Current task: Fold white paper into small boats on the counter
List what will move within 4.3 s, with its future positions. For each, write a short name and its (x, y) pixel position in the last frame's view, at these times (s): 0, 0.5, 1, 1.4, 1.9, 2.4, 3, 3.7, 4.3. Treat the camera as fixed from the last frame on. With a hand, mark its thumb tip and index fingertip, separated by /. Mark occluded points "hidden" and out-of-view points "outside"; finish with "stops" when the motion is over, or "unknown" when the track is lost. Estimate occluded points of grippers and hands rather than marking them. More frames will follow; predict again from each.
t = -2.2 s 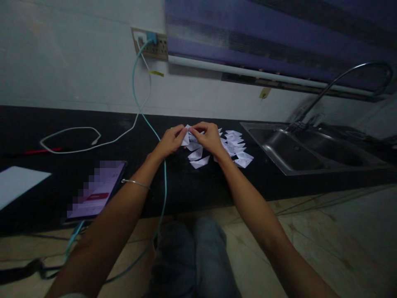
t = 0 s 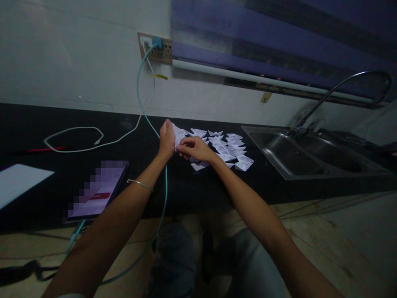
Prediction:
white folded paper boat: (178, 136) (184, 127) (178, 120) (180, 120) (183, 120) (186, 123) (187, 123) (190, 132) (191, 137)
left hand: (167, 117)/(172, 129) (183, 120)/(184, 132) (183, 121)/(181, 132) (184, 124)/(184, 134) (183, 125)/(183, 136) (188, 126)/(186, 138) (187, 126)/(184, 141) (190, 131)/(190, 136) (192, 136)/(193, 136)
right hand: (177, 148)/(180, 152) (182, 138)/(187, 143) (185, 130)/(188, 136) (185, 132)/(189, 135) (182, 131)/(185, 142) (183, 132)/(189, 141) (184, 132)/(188, 140) (190, 131)/(192, 144) (193, 137)/(193, 148)

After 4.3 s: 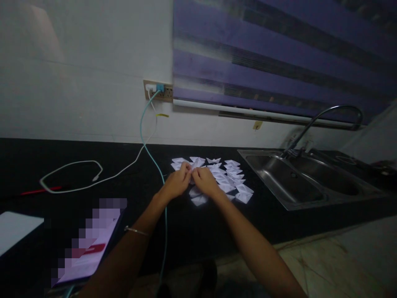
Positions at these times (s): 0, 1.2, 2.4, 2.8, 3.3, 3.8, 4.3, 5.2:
left hand: (191, 170)/(192, 169) (186, 173)/(193, 166) (194, 172)/(192, 174) (197, 180)/(191, 183) (192, 167)/(191, 178) (197, 170)/(192, 175) (191, 167)/(188, 170) (188, 171)/(188, 166)
right hand: (192, 170)/(193, 180) (191, 172)/(193, 173) (195, 164)/(191, 159) (191, 169)/(191, 173) (195, 164)/(194, 173) (196, 165)/(197, 175) (196, 165)/(198, 158) (196, 170)/(194, 165)

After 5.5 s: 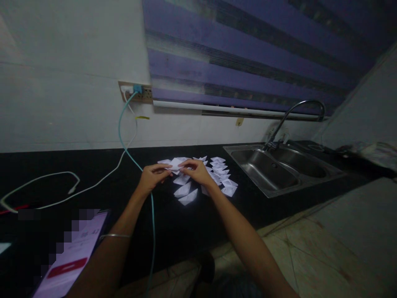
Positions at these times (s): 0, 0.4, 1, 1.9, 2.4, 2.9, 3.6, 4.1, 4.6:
left hand: (173, 172)/(172, 167) (173, 171)/(170, 170) (173, 168)/(167, 167) (176, 168)/(171, 166) (176, 168)/(176, 165) (173, 165)/(173, 166) stops

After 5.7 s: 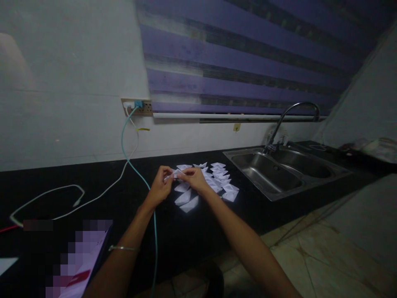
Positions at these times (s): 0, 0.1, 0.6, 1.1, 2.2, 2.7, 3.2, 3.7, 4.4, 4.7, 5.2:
white folded paper boat: (176, 174) (175, 174) (176, 178) (177, 178) (173, 181) (172, 177) (174, 180) (174, 182) (176, 181) (176, 180) (175, 177)
left hand: (175, 175)/(171, 172) (176, 175)/(172, 172) (177, 178)/(173, 189) (179, 178)/(177, 184) (176, 180)/(173, 185) (175, 178)/(175, 177) (180, 180)/(181, 181) (180, 184)/(180, 180) (178, 180)/(178, 183) (179, 179)/(180, 181) (177, 177)/(178, 172)
right hand: (177, 175)/(178, 176) (177, 176)/(178, 177) (175, 182)/(177, 182) (177, 176)/(178, 181) (174, 179)/(175, 187) (174, 178)/(179, 186) (176, 177)/(179, 184) (174, 180)/(177, 184) (177, 183)/(182, 187) (176, 182)/(179, 183) (176, 177)/(180, 182)

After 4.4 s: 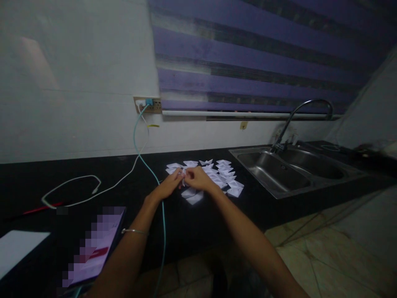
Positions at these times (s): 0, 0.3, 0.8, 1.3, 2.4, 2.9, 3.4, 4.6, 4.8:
white folded paper boat: (183, 175) (183, 174) (181, 172) (179, 170) (183, 176) (183, 174) (182, 176) (177, 168) (177, 168)
left hand: (185, 174)/(185, 177) (185, 173)/(186, 175) (184, 171)/(184, 166) (181, 170)/(179, 164) (187, 176)/(182, 185) (182, 170)/(183, 180) (182, 169)/(182, 179) (173, 163)/(174, 172) (172, 163)/(174, 171)
right hand: (183, 176)/(188, 180) (183, 176)/(185, 177) (183, 171)/(186, 176) (186, 168)/(183, 165) (183, 171)/(182, 172) (181, 169)/(181, 169) (181, 174)/(183, 172) (180, 166)/(180, 168) (182, 164)/(181, 168)

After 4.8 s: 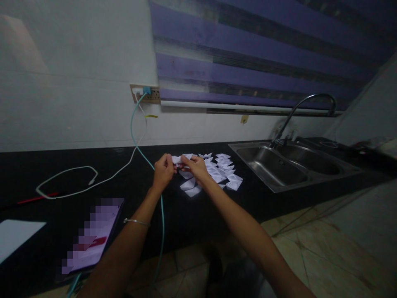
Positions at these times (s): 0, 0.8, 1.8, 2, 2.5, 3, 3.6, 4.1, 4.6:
left hand: (171, 155)/(173, 164) (184, 160)/(180, 170) (178, 157)/(175, 167) (177, 157)/(175, 167) (178, 154)/(175, 169) (182, 157)/(178, 169) (182, 158)/(181, 164) (183, 162)/(184, 162) (185, 167)/(182, 166)

